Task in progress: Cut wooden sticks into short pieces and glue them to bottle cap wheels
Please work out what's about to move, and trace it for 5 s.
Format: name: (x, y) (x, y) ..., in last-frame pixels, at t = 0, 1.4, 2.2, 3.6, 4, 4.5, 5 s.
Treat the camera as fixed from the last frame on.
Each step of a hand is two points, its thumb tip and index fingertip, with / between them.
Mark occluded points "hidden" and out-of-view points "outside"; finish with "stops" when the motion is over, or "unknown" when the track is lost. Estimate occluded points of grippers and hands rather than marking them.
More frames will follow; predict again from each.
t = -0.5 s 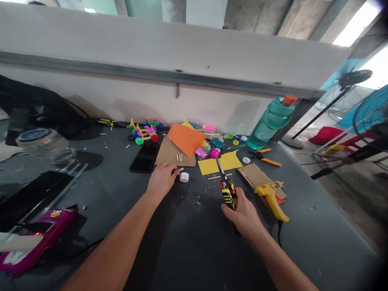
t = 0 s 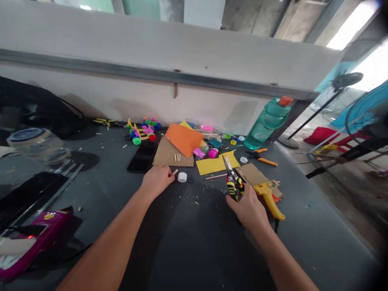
yellow and black snips: (233, 181) (208, 199) (208, 199) (208, 199) (208, 199) (208, 199) (209, 189)
short wooden stick pieces: (175, 172) (197, 180) (200, 181) (200, 180) (195, 179) (191, 177) (187, 173)
left hand: (174, 174)/(170, 177) (199, 182)/(196, 190) (202, 184)/(198, 189) (198, 184)/(200, 189) (193, 182)/(195, 182) (193, 178)/(196, 178) (191, 175)/(189, 176)
right hand: (230, 195)/(239, 187) (197, 178)/(194, 181) (198, 178)/(197, 180) (204, 176)/(203, 176) (200, 180)/(200, 182) (196, 180)/(195, 184) (211, 211)/(220, 185)

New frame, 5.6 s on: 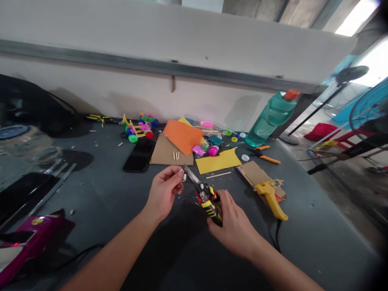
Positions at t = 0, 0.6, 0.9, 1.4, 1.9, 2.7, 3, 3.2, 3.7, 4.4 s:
short wooden stick pieces: (184, 171) (183, 174) (182, 174) (182, 176) stops
left hand: (185, 173)/(183, 175) (184, 173)/(182, 179) (185, 172)/(183, 180) (185, 173)/(182, 182) (186, 173)/(184, 182) (187, 174)/(183, 183) (187, 174)/(187, 182) (187, 173)/(186, 183) (187, 175)/(184, 182) (188, 174)/(185, 185)
right hand: (212, 219)/(212, 197) (213, 220)/(212, 197) (212, 218)/(212, 197) (213, 218)/(214, 195) (215, 221)/(214, 203) (213, 218)/(213, 197) (210, 223)/(213, 206) (211, 223)/(214, 208) (209, 218)/(214, 199) (210, 220)/(213, 207)

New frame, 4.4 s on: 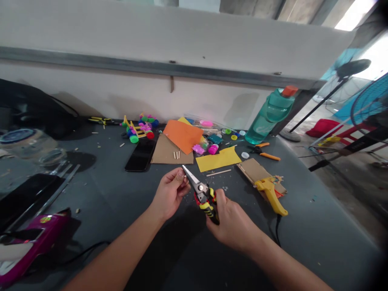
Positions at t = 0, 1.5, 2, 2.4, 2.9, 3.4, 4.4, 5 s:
yellow and black snips: (205, 196) (204, 198) (216, 187) stops
short wooden stick pieces: (184, 175) (181, 169) (160, 160) (206, 188) (207, 188) (205, 187) (202, 194) (208, 188)
left hand: (188, 172)/(185, 182) (183, 169)/(181, 177) (164, 158)/(167, 167) (210, 191)/(210, 198) (210, 190)/(208, 186) (208, 189)/(212, 188) (203, 195)/(207, 200) (199, 188)/(206, 182)
right hand: (210, 216)/(213, 204) (212, 218)/(213, 203) (219, 201)/(225, 184) (219, 192)/(215, 180) (215, 189)/(213, 187) (209, 196)/(209, 195) (206, 194)/(204, 193) (213, 184)/(213, 184)

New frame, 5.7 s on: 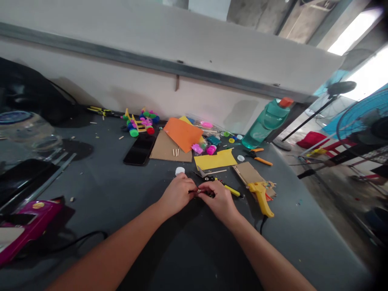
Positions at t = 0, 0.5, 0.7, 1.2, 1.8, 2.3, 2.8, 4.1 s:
short wooden stick pieces: (197, 192) (197, 192) (198, 191) (211, 189) (208, 190) (190, 171) (187, 168) (188, 171)
left hand: (199, 194)/(197, 195) (198, 193)/(197, 196) (200, 193)/(200, 197) (211, 197)/(210, 199) (212, 194)/(214, 191) (193, 174)/(194, 174) (187, 171)/(189, 169) (190, 175)/(191, 176)
right hand: (201, 194)/(199, 189) (200, 191)/(197, 192) (203, 191)/(200, 192) (215, 185)/(215, 188) (209, 188)/(209, 189) (210, 203)/(218, 180) (219, 198)/(218, 182) (218, 199)/(219, 190)

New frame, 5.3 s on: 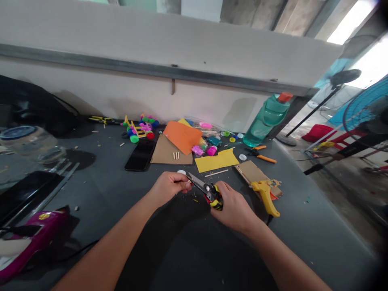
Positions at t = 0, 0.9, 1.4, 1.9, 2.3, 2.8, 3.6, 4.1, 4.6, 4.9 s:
right hand: (217, 206)/(216, 196) (213, 204)/(214, 195) (212, 208)/(214, 198) (211, 210)/(213, 198) (212, 210)/(214, 198) (215, 209)/(217, 198) (209, 212)/(213, 200) (209, 214)/(213, 203) (211, 209)/(215, 200) (212, 211)/(214, 199)

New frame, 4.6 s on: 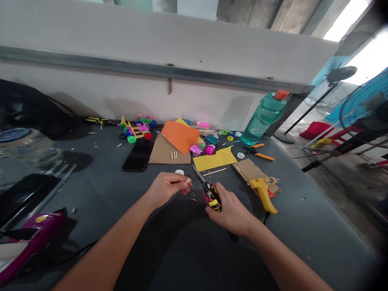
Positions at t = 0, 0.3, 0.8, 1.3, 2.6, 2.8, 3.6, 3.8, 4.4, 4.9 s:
yellow and black snips: (210, 195) (208, 196) (208, 200) (209, 197) (223, 180) stops
short wooden stick pieces: (188, 181) (186, 183) (183, 186) (187, 187) (209, 194) (210, 195) (209, 196) (210, 195) (208, 193) (189, 201)
left hand: (190, 185)/(191, 187) (190, 188)/(188, 192) (187, 191)/(187, 197) (189, 191)/(189, 195) (212, 198)/(212, 202) (213, 200)/(212, 203) (214, 201)/(212, 207) (208, 191)/(213, 201) (207, 197)/(208, 204) (183, 204)/(183, 211)
right hand: (209, 208)/(213, 198) (210, 210)/(212, 198) (213, 214)/(213, 202) (212, 209)/(214, 200) (211, 194)/(205, 191) (213, 196)/(206, 191) (212, 195)/(209, 195) (215, 188)/(212, 189) (212, 189)/(210, 189) (195, 199)/(193, 199)

